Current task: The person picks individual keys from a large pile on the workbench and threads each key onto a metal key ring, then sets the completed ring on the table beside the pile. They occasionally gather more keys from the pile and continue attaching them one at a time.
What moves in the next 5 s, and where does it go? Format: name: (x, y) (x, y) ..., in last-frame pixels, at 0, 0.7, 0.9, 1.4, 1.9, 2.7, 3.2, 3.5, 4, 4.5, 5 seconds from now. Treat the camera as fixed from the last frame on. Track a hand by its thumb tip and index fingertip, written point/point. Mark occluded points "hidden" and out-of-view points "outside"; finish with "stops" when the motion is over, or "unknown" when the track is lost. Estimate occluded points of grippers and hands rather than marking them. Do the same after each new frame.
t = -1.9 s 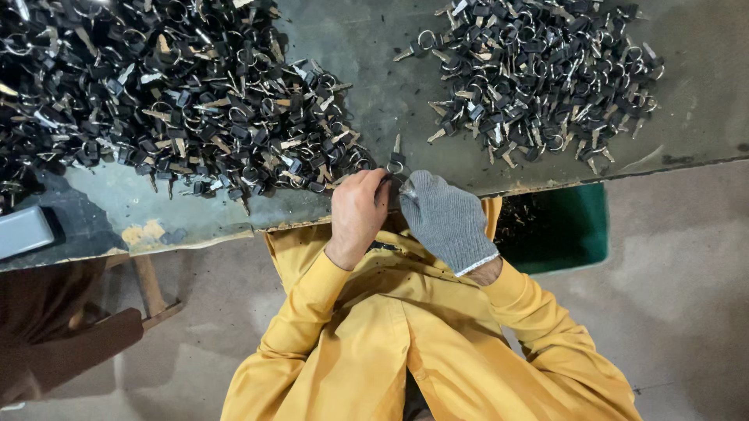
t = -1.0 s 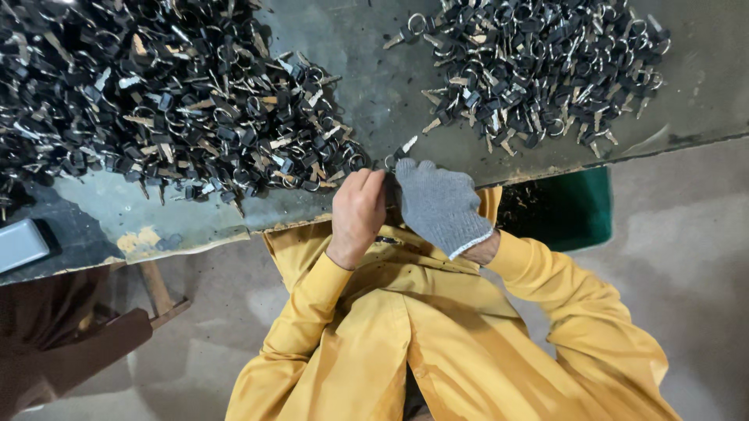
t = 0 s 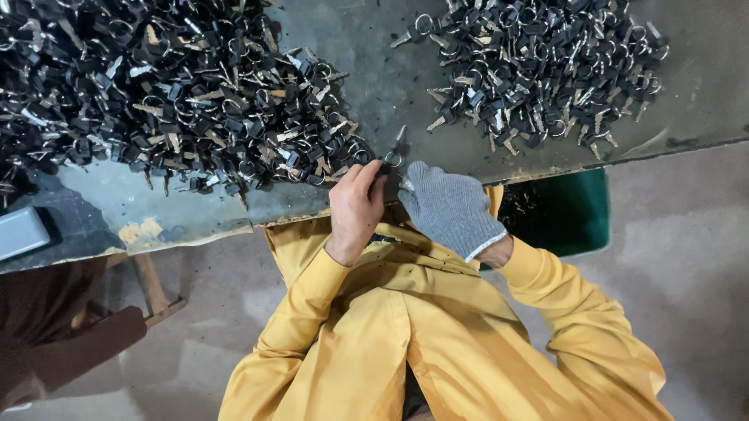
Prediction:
small trimming blade with wrapped handle: (405, 185) (400, 175) (403, 175) (409, 177) (423, 168) (403, 180) (411, 174) (416, 171) (408, 166) (402, 176) (393, 174)
black-headed keys on a ring: (393, 157) (395, 162) (398, 159) (395, 162) (403, 171) (398, 164) (394, 165) (395, 151) (427, 126) stops
left hand: (381, 178)/(379, 164) (381, 185)/(384, 180) (382, 183)/(384, 173) (391, 174)/(396, 152) (394, 191)/(405, 172) (384, 188)/(386, 177) (380, 186)/(386, 174) (384, 181)/(392, 156) (368, 174)/(366, 150) (380, 178)/(378, 166) (378, 182)/(379, 170)
right hand: (403, 189)/(419, 184) (402, 177)/(414, 169) (405, 180)/(421, 172) (403, 186)/(412, 169) (403, 184)/(423, 156) (403, 184)/(415, 177) (403, 179)/(414, 170) (409, 179)/(430, 170) (401, 177)/(413, 165) (394, 187)/(412, 179) (408, 180)/(419, 178)

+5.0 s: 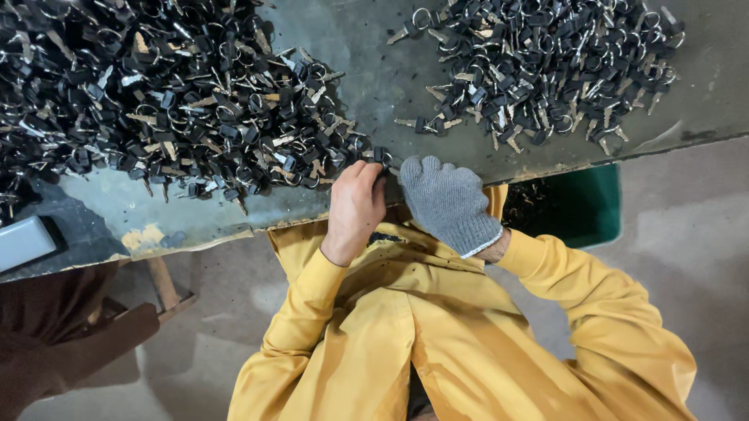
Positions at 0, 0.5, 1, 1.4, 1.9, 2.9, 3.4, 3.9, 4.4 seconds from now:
small trimming blade with wrapped handle: (394, 172) (407, 175) (401, 171) (398, 174) (410, 172) (407, 165) (394, 176) (401, 184) (401, 181)
left hand: (379, 181)/(380, 168) (380, 182)/(379, 172) (381, 179)/(378, 173) (380, 181)/(379, 170) (378, 170)/(384, 142) (380, 176)/(379, 159) (376, 179)/(380, 157) (385, 170)/(378, 146) (382, 175)/(377, 149)
right hand: (410, 178)/(421, 176) (404, 183)/(422, 172) (399, 177)/(416, 168) (400, 180)/(413, 172) (399, 186)/(412, 166) (402, 173)/(419, 158) (393, 184)/(407, 175) (394, 195)/(401, 171) (392, 191)/(407, 171)

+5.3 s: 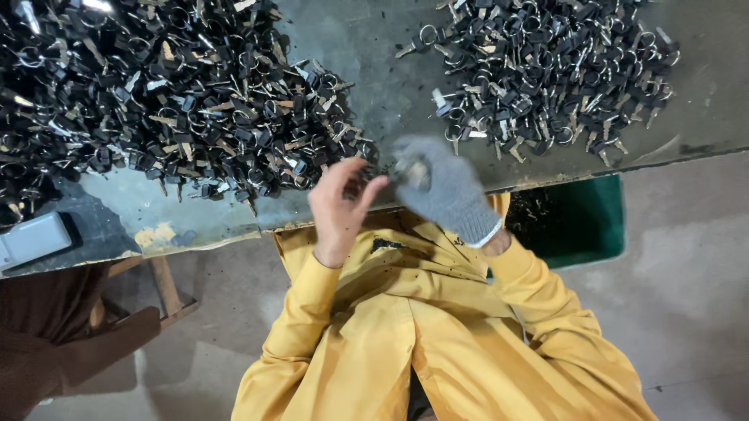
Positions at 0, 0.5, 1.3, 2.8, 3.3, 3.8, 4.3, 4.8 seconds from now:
black-headed keys on a ring: (365, 178) (388, 175) (398, 177) (402, 165) (402, 166) (403, 167) (395, 168) (408, 169)
left hand: (381, 181)/(362, 166) (382, 183)/(388, 165) (399, 188)/(401, 163) (378, 195)/(385, 173) (384, 191)/(386, 176) (387, 189)/(390, 180) (398, 181)/(398, 158) (388, 199)/(404, 176)
right hand: (403, 187)/(408, 161) (409, 186)/(415, 152) (401, 192)/(407, 158) (407, 191)/(419, 189) (402, 186)/(415, 179) (408, 190)/(426, 176) (407, 190)/(420, 178) (408, 184)/(426, 157)

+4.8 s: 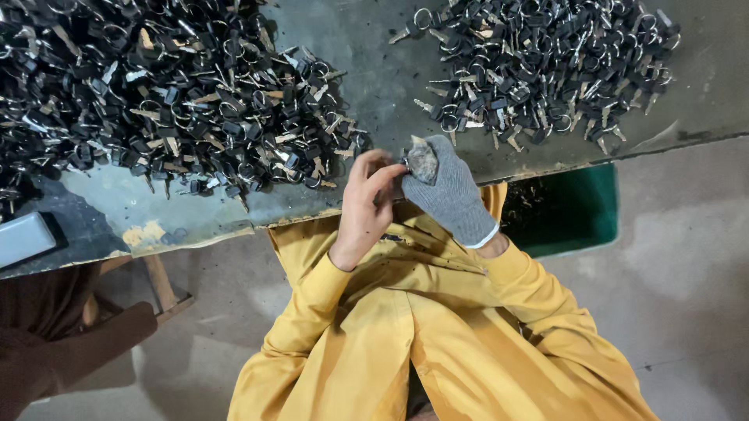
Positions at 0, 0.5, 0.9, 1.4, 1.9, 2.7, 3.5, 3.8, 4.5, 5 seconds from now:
small trimming blade with wrapped handle: (421, 160) (410, 171) (396, 172) (408, 177) (422, 140) (395, 172) (393, 174) (392, 175) (389, 167) (395, 179)
black-headed keys on a ring: (404, 160) (399, 157) (393, 156) (392, 162) (409, 153) (439, 138) stops
black-headed keys on a ring: hidden hidden hidden hidden (359, 145) (386, 158) (383, 158) (387, 156) (380, 156) (375, 163)
left hand: (383, 191)/(399, 168) (390, 177)/(387, 168) (379, 187)/(384, 173) (389, 176)/(393, 154) (365, 160)/(359, 148) (374, 175)/(369, 166) (372, 175)/(369, 167) (372, 174)/(368, 168) (373, 175)/(368, 157) (376, 179)/(371, 155)
right hand: (404, 176)/(422, 147) (403, 181)/(420, 171) (400, 178)/(413, 168) (398, 187)/(406, 170) (415, 163)/(429, 129) (390, 179)/(400, 169) (387, 183)/(400, 175) (391, 181)/(410, 172) (390, 175)/(403, 165) (381, 188)/(396, 168)

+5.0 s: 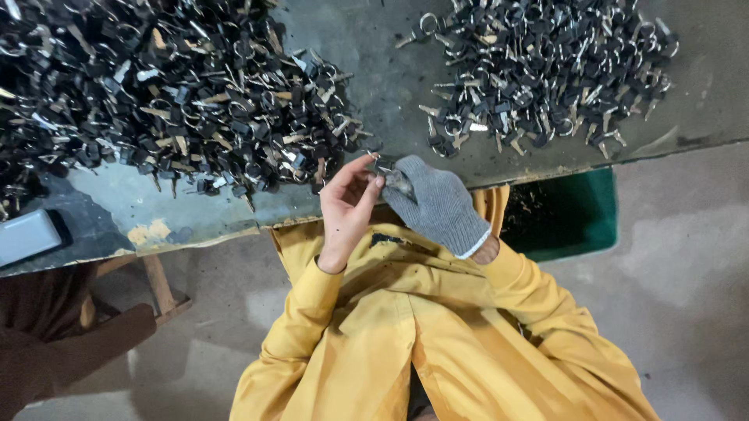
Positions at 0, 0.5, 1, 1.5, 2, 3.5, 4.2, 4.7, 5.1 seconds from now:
small trimming blade with wrapped handle: (398, 181) (417, 166) (398, 177) (391, 175) (417, 161) hidden hidden (395, 179) (397, 188)
black-headed keys on a ring: (378, 165) (395, 177) (392, 160) (385, 166) (396, 155) (425, 123) stops
black-headed keys on a ring: hidden hidden hidden hidden hidden (377, 169) (375, 164) (380, 155) (384, 172)
left hand: (379, 181)/(374, 157) (387, 184)/(389, 169) (377, 186)/(377, 177) (378, 188)/(379, 180) (383, 185)/(383, 167) (364, 188)/(368, 176) (364, 181)/(364, 171) (366, 184)/(370, 160) (377, 184)/(383, 161)
right hand: (385, 189)/(399, 170) (405, 187)/(412, 157) (393, 181)/(405, 171) (393, 185)/(408, 175) (405, 170)/(424, 156) (383, 180)/(395, 172) (387, 181)/(399, 173) (392, 185)/(410, 175) (384, 194)/(395, 174)

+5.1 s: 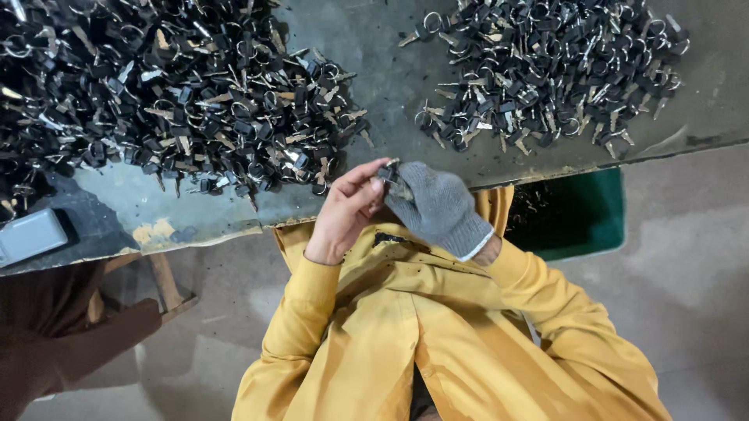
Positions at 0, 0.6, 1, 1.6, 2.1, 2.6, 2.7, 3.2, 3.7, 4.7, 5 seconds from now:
small trimming blade with wrapped handle: (400, 188) (396, 178) (410, 162) (402, 175) (394, 173) (400, 183) (399, 188) (403, 182) (406, 178) (414, 150) (431, 119)
black-headed keys on a ring: (387, 172) (381, 158) (385, 159) (381, 160) (383, 157) (386, 155) (384, 159) (386, 168) (388, 165) (423, 119) hidden
black-headed keys on a ring: hidden hidden hidden hidden hidden hidden hidden hidden hidden (350, 124) (375, 134)
left hand: (380, 183)/(387, 160) (373, 190)/(374, 171) (386, 187)/(386, 175) (380, 180)/(375, 169) (376, 181)/(372, 161) (381, 182)/(374, 156) (382, 179)/(376, 156) (382, 179)/(381, 156) (383, 180)/(382, 153) (359, 158)/(361, 120) (368, 172)/(379, 145)
right hand: (388, 194)/(399, 174) (394, 182)/(407, 173) (405, 167)/(421, 159) (393, 182)/(412, 172) (397, 177)/(411, 170) (394, 192)/(406, 179) (395, 195)/(407, 179) (390, 193)/(406, 170) (398, 195)/(408, 182) (403, 159)/(416, 139) (422, 137)/(438, 114)

